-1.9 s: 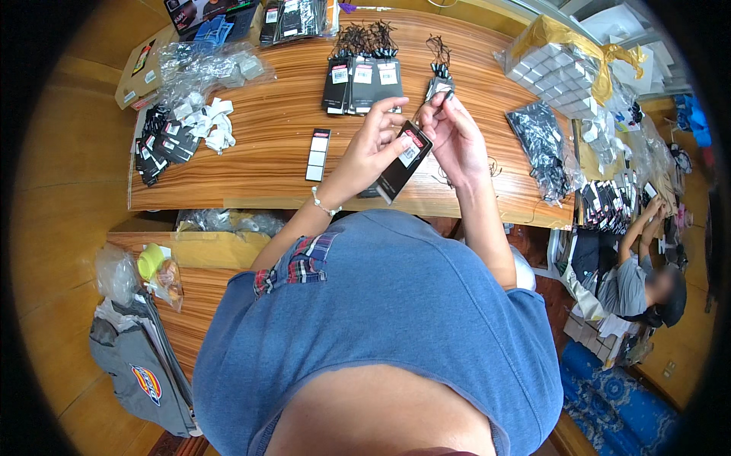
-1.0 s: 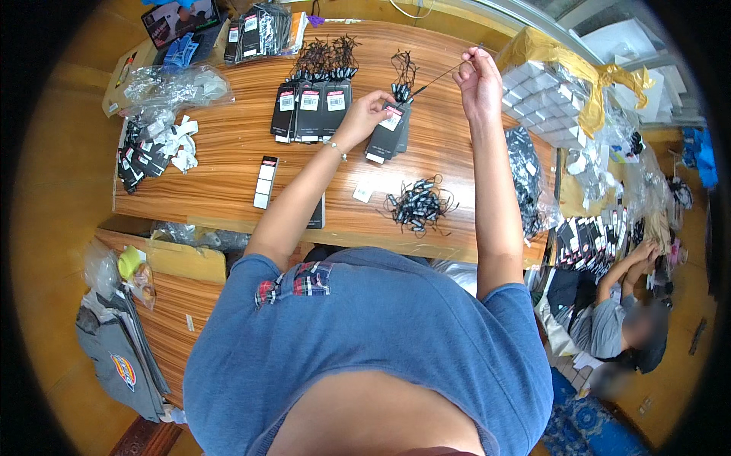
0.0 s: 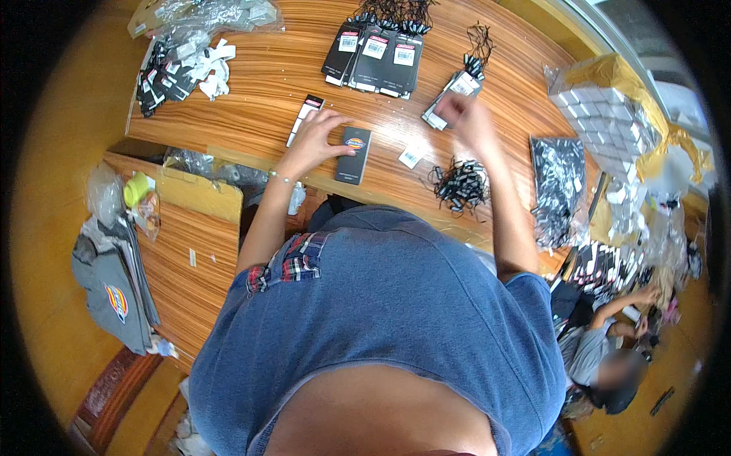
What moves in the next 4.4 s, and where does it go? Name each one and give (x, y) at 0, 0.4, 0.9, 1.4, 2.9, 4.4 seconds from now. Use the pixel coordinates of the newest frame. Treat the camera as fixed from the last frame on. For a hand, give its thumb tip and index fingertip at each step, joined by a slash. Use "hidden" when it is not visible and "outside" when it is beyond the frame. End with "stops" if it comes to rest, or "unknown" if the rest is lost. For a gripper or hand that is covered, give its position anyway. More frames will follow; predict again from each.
black Dickies logo tag: (353, 155) (356, 153) (370, 172) (376, 158) (430, 202) (397, 150)
small white barcode label: (411, 155) (414, 152) (374, 166) (380, 150) (437, 199) (407, 141)
black cord with plastic seal: hidden hidden hidden hidden (471, 190) (386, 169)
left hand: (352, 152)/(348, 120) (355, 151)/(357, 122) (371, 156)/(384, 139) (377, 144)/(387, 127) (435, 194)/(445, 187) (405, 137)/(409, 125)
right hand: (444, 102)/(445, 98) (412, 158)/(428, 145) (382, 164)/(399, 150) (461, 218)/(463, 216) (468, 193)/(472, 188) (418, 153)/(421, 154)

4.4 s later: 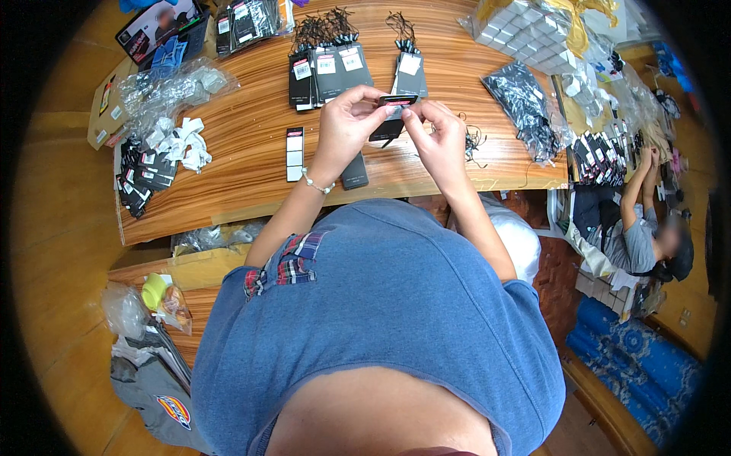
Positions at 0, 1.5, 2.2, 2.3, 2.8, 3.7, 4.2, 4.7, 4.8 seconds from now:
black Dickies logo tag: (389, 121) (396, 103) (374, 99) (379, 103) (407, 133) (371, 151) (387, 146) (369, 149) (371, 152)
black cord with plastic seal: (388, 141) (390, 154) (404, 131) (412, 132) hidden hidden hidden (368, 138) (369, 140)
narrow black tag with white panels: (295, 154) (295, 154) (295, 154) (295, 154) (294, 157) (346, 131) (362, 126) (371, 115) (368, 113)
left hand: (390, 110)/(388, 100) (387, 120)/(393, 111) (387, 133)/(395, 125) (385, 132)/(394, 122) (312, 130)/(308, 106) (339, 112)/(328, 99) (367, 115)/(368, 102) (367, 120)/(373, 109) (365, 122)/(372, 112)
right hand: (406, 114)/(409, 117) (408, 110)/(405, 120) (415, 111)/(411, 112) (440, 94)/(435, 96) (441, 91)/(440, 92) (369, 108)/(370, 96) (383, 107)/(387, 96) (386, 109)/(387, 101) (384, 112)/(384, 101)

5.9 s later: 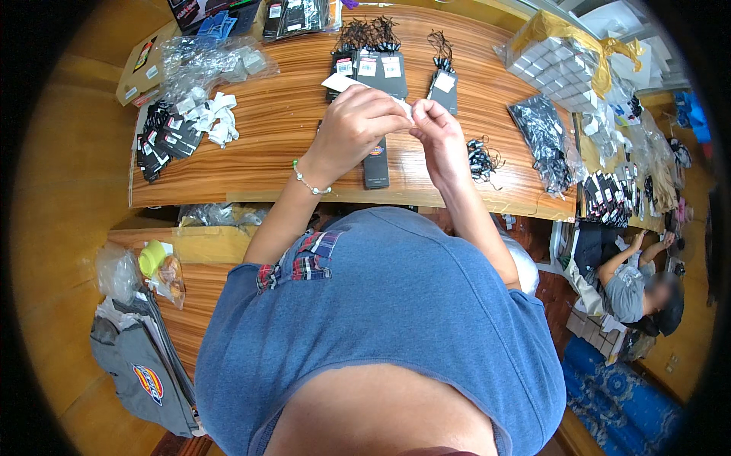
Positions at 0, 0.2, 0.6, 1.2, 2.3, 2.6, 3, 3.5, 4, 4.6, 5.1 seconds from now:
black Dickies logo tag: (395, 156) (393, 157) (417, 155) (410, 133) (400, 147) (411, 163) (399, 147) (423, 144) (436, 120) (439, 92) (438, 91)
small white barcode label: hidden hidden (414, 144) hidden hidden hidden (403, 145) (429, 135) (441, 108) (441, 81) (438, 79)
black cord with plastic seal: (407, 142) (408, 142) (406, 126) (400, 123) (415, 127) (416, 140) (430, 115) (469, 101) (465, 85) (443, 67) hidden
narrow black tag with white panels: (355, 89) (339, 104) (385, 148) hidden hidden hidden hidden hidden hidden hidden hidden
left hand: (394, 127)/(404, 123) (383, 132)/(392, 130) (390, 128)/(393, 131) (404, 129)/(399, 116) (410, 129)/(413, 120) (409, 141)/(414, 135) (416, 120)/(416, 94) (434, 131)/(441, 114) (440, 107)/(441, 99) (437, 82)/(429, 62) (330, 148)/(317, 135)
right hand: (421, 108)/(419, 108) (462, 94)/(456, 92) (471, 89)/(470, 84) (455, 100)/(450, 91) (423, 127)/(426, 119) (421, 137)/(421, 126) (432, 122)/(423, 121) (471, 101)/(462, 100) (502, 61)/(496, 61) (454, 22)/(448, 23) (447, 34)/(445, 36)

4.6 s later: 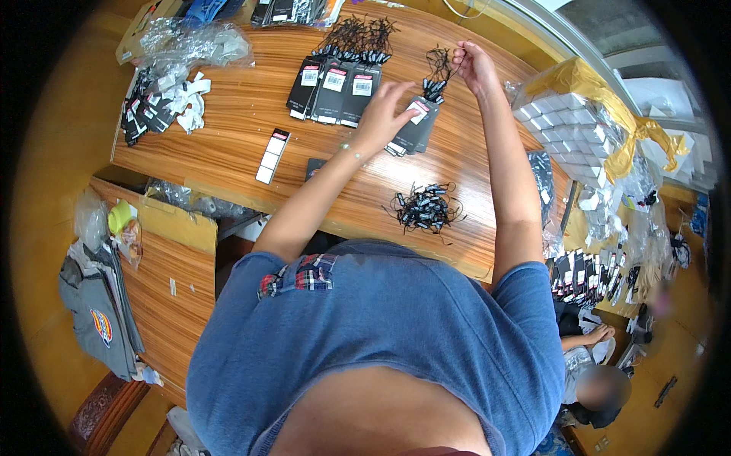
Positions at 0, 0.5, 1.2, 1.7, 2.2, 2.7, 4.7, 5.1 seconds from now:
black Dickies logo tag: (411, 124) (412, 122) (412, 122) (412, 122) (412, 122) (418, 123) (473, 167) (508, 141)
small white barcode label: (417, 112) (415, 109) (415, 109) (415, 109) (415, 109) (421, 112) (456, 163) (482, 142)
small stack of corded black tags: (413, 129) (413, 129) (413, 129) (413, 129) (413, 129) (418, 128) (478, 170) (518, 145)
left hand: (413, 111)/(410, 86) (278, 161)/(270, 143) (282, 144)/(281, 114) (304, 175)/(297, 132) (352, 176)/(354, 138) (415, 130)/(404, 108) (435, 193)/(460, 119) (429, 174)/(432, 162)
right hand: (467, 43)/(459, 43) (461, 53)/(457, 56) (343, 178)/(353, 165) (391, 172)/(402, 163) (429, 175)/(438, 167) (427, 120)/(448, 125) (460, 170)/(468, 151) (487, 153)/(495, 128)

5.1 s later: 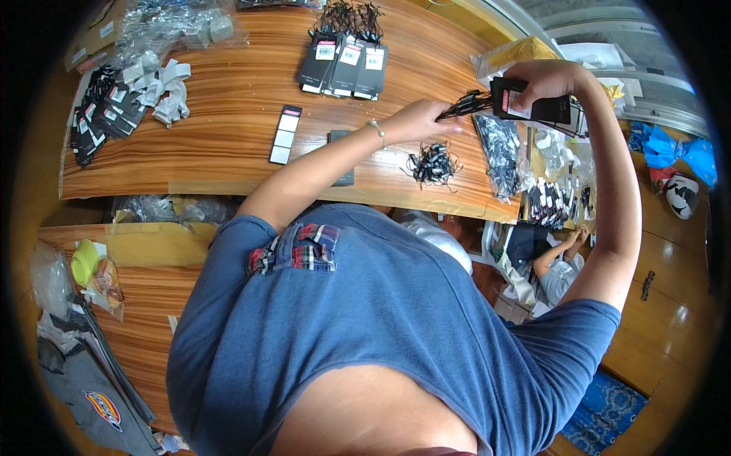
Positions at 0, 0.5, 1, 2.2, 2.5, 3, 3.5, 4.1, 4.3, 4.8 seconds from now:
black Dickies logo tag: (535, 103) (547, 91) (504, 63) (327, 99) (325, 91) (332, 86) (329, 84) (313, 127) stops
small white barcode label: (516, 104) (528, 91) (485, 65) hidden hidden hidden hidden (298, 114) stops
small stack of corded black tags: (535, 105) (546, 92) (504, 66) (326, 105) (324, 99) (319, 95) (324, 90) (310, 129) stops
left hand: (462, 130)/(453, 122) (418, 122)/(408, 117) (479, 177)/(481, 138) (293, 81)/(307, 72) (295, 72)/(309, 67) (290, 63)/(304, 63) (313, 67)/(309, 50) (291, 103)/(304, 91) (291, 107)/(308, 91) (294, 107)/(310, 92)
right hand: (519, 110)/(511, 94) (533, 100)/(523, 83) (484, 76)/(478, 60) (302, 88)/(319, 77) (324, 120)/(335, 86) (320, 131)/(329, 60) (340, 104)/(359, 92) (377, 71)/(387, 77) (367, 70)/(375, 75) (367, 68)/(372, 71)

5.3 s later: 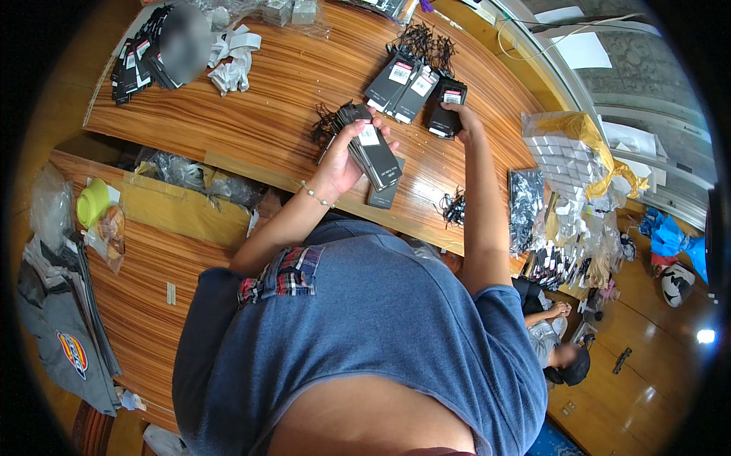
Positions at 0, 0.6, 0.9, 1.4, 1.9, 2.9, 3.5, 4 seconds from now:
small stack of corded black tags: (372, 150) (376, 150) (377, 151) (356, 154) (358, 152) (393, 184) (426, 217) (423, 229)
thick stack of corded black tags: (447, 108) (497, 107) (465, 88) (184, 219) (135, 244) (297, 202) (413, 209) (373, 214)
left hand: (364, 122)/(375, 111) (370, 121)/(379, 110) (372, 123)/(381, 107) (333, 123)/(366, 110) (349, 122)/(374, 111) (395, 174)/(411, 151) (362, 122)/(403, 126) (378, 102)/(390, 114)
right hand: (441, 105)/(442, 102) (506, 100)/(496, 98) (499, 76)/(483, 72) (381, 133)/(374, 111) (389, 141)/(381, 119) (431, 194)/(405, 169) (468, 226)/(438, 205) (465, 240)/(443, 228)

